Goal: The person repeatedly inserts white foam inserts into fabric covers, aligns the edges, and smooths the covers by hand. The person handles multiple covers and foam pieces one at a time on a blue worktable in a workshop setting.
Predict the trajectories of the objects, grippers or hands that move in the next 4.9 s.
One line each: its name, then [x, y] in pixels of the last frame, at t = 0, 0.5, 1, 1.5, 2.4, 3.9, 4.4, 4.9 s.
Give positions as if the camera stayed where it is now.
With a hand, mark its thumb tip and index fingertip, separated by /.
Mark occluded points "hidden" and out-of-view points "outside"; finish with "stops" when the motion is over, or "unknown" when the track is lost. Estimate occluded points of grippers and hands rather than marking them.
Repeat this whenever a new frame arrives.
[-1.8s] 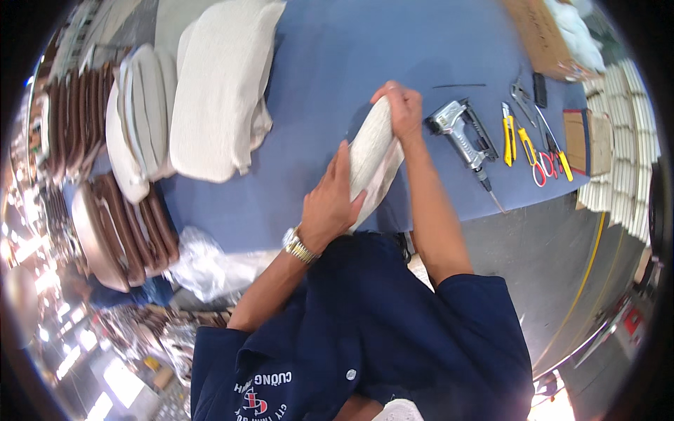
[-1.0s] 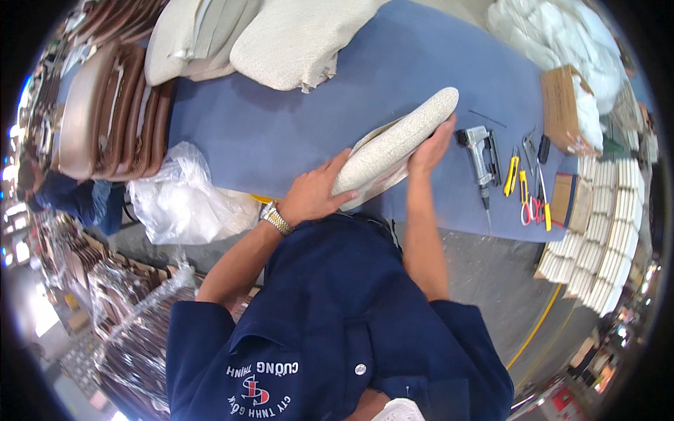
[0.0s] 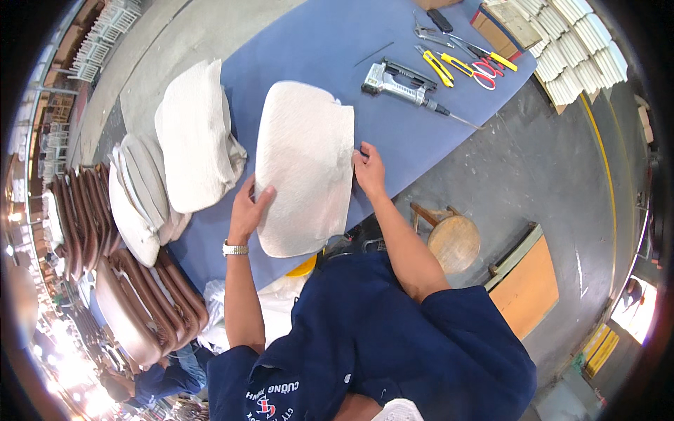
foam cushion in beige fabric cover: [305, 168] [307, 181] [345, 201] [336, 168] [340, 183] [302, 183] [310, 182] [323, 183]
left hand: [274, 188]/[262, 174] [253, 182]/[256, 200] [306, 197]/[300, 207] [354, 161]/[334, 131] [345, 133]/[336, 114] [299, 120]/[302, 116] [316, 130]/[306, 114] [337, 143]/[323, 113]
right hand: [354, 151]/[362, 145] [338, 197]/[330, 180] [388, 138]/[384, 121] [364, 130]/[362, 123] [360, 117]/[359, 109] [325, 131]/[326, 131] [338, 128]/[343, 132] [354, 130]/[355, 127]

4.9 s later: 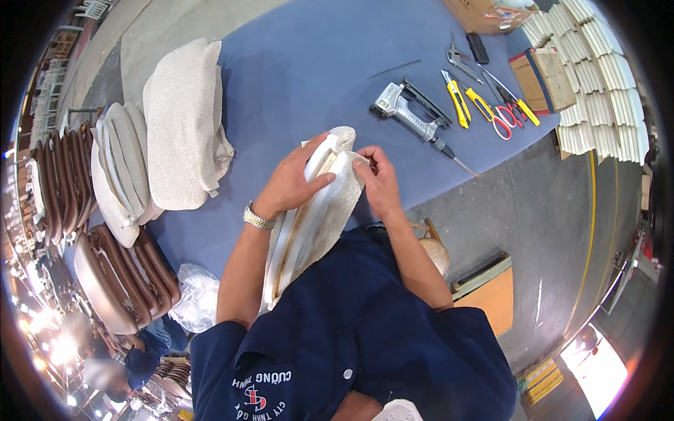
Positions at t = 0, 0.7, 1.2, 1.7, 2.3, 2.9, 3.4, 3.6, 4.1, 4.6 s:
foam cushion in beige fabric cover: [309, 213] [316, 213] [304, 203] [309, 202] [300, 197] [301, 196] [315, 205] [325, 213] [334, 216] [332, 221]
left hand: [332, 175]/[325, 135] [334, 164]/[332, 133] [318, 145]/[318, 121] [320, 140]/[322, 119] [309, 137]/[314, 118] [311, 137]/[316, 118] [328, 149]/[329, 126] [341, 155]/[340, 130] [343, 152]/[350, 137] [362, 182]/[343, 149]
right hand: [353, 162]/[355, 157] [348, 158]/[360, 153] [338, 136]/[348, 121] [338, 128]/[350, 105] [330, 125]/[339, 106] [332, 127]/[343, 104] [345, 140]/[355, 117] [360, 148]/[366, 124] [372, 158]/[374, 132] [389, 182]/[390, 169]

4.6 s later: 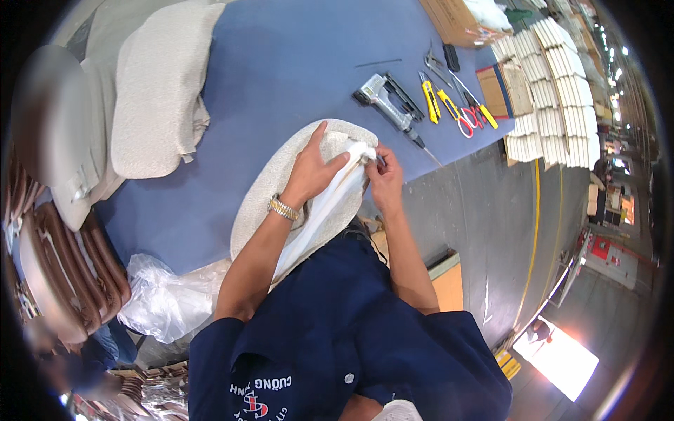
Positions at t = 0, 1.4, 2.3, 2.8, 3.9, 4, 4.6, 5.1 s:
foam cushion in beige fabric cover: [309, 200] [296, 188] [313, 191] [294, 219] [290, 183] [284, 186] [288, 166] [314, 179]
small white foam scrap: hidden [357, 185] [382, 214] [340, 258] hidden hidden hidden hidden
left hand: [347, 158]/[327, 126] [349, 203]/[352, 177] [367, 211]/[369, 191] [337, 263]/[337, 252] [228, 250]/[236, 241] [221, 254]/[229, 244] [240, 256]/[254, 253] [251, 266]/[262, 260]
right hand: [367, 163]/[369, 150] [366, 181]/[365, 179] [389, 217]/[387, 214] [343, 250]/[347, 246] [381, 164]/[382, 152] [375, 145]/[373, 132] [352, 107]/[349, 76] [363, 119]/[362, 90]

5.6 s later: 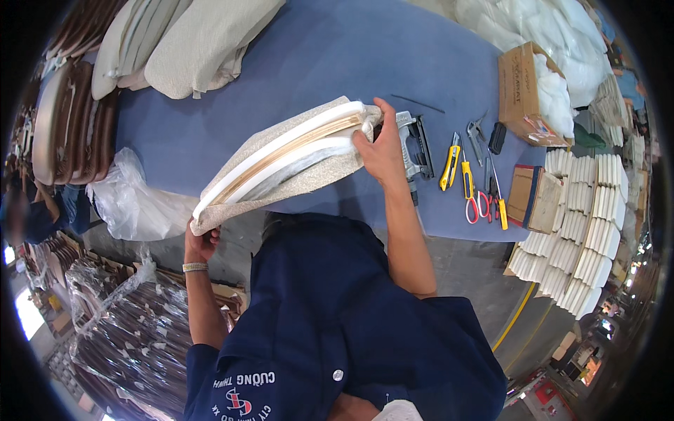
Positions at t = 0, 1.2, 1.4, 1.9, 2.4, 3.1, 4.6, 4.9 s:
foam cushion in beige fabric cover: [286, 158] [289, 163] [289, 165] [306, 167] [312, 50] [320, 67] [283, 193] [283, 190]
left hand: [198, 211]/[211, 213] [202, 211]/[216, 213] [203, 211]/[216, 213] [233, 215]/[244, 207] [280, 129]/[294, 120] [258, 151]/[248, 150] [329, 146]/[330, 135] [322, 139]/[326, 133]
right hand: [357, 132]/[376, 101] [369, 132]/[381, 106] [369, 134]/[381, 107] [370, 142]/[379, 98] [358, 15]/outside [392, 38]/outside [350, 144]/[346, 134] [350, 143]/[346, 133]

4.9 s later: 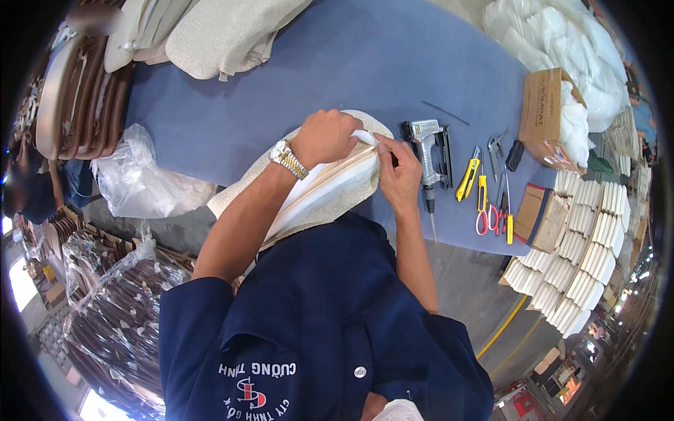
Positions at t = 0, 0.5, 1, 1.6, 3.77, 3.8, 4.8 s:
yellow utility knife: [469, 176] [469, 176] [469, 176] [469, 176] [469, 176] [469, 176] [475, 162]
left hand: [353, 138]/[356, 132] [361, 151]/[362, 137] [358, 153]/[359, 144] [354, 143]/[354, 136] [333, 166]/[331, 154] [335, 167]/[333, 156] [222, 180]/[219, 178]
right hand: [381, 147]/[378, 136] [383, 151]/[381, 140] [386, 155]/[386, 145] [382, 153]/[382, 145] [383, 179]/[386, 174] [383, 178]/[387, 172] [460, 166]/[464, 165]

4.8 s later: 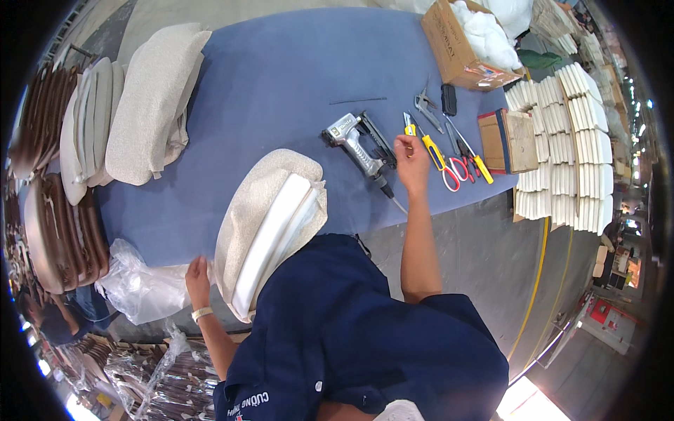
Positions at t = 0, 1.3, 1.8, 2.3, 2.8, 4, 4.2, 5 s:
foam cushion in beige fabric cover: [270, 226] [238, 261] [176, 359] [125, 361] [111, 361] [53, 282] [44, 263] [43, 262]
yellow utility knife: [410, 131] [247, 176] [119, 394] [97, 404] [82, 382] [48, 279] [42, 264] [40, 277]
left hand: [203, 255]/[202, 255] [214, 330]/[218, 316] [214, 393]/[206, 376] [161, 381]/[160, 368] [133, 381]/[132, 372] [49, 299]/[49, 294] [40, 279]/[40, 274] [43, 275]/[40, 269]
right hand: [398, 142]/[401, 140] [248, 188]/[247, 169] [128, 396]/[119, 373] [103, 404]/[98, 393] [89, 386]/[88, 379] [48, 277]/[50, 271] [43, 263]/[44, 258] [41, 279]/[41, 275]

